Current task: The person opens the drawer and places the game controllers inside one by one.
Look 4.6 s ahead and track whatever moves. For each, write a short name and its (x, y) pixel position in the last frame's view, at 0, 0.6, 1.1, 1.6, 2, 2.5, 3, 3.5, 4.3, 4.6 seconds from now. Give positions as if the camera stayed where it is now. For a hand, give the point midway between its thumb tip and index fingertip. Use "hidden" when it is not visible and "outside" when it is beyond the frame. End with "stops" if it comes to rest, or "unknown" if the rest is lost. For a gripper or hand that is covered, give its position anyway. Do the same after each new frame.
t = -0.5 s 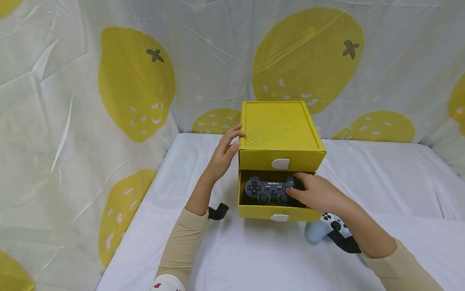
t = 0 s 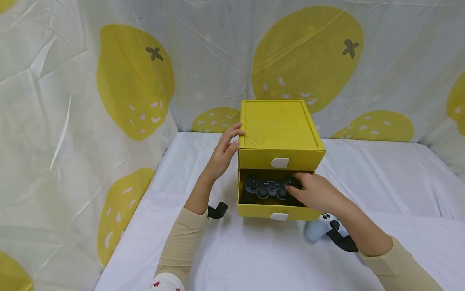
yellow drawer with white tab: (280, 213) (280, 213) (280, 213) (280, 213) (280, 213) (280, 212) (280, 212) (279, 207) (277, 195) (277, 191)
right hand: (293, 187) (297, 189) (306, 193) (298, 217) (296, 219) (290, 220) (290, 220) (290, 215) (288, 202) (287, 198)

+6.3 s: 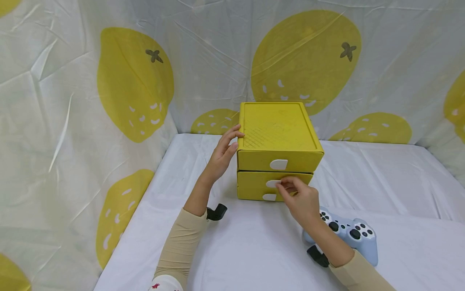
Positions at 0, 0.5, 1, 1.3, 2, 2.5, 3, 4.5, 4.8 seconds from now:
yellow drawer with white tab: (270, 195) (270, 195) (270, 195) (270, 194) (271, 199) (272, 208) (273, 217) (273, 223) (273, 223)
right hand: (284, 185) (284, 185) (283, 195) (280, 198) (280, 205) (282, 214) (283, 223) (294, 230) (326, 224)

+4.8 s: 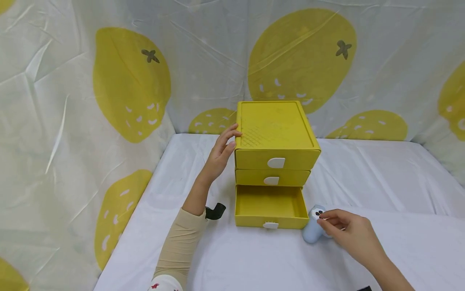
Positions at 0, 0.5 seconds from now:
right hand: (324, 221) (370, 224)

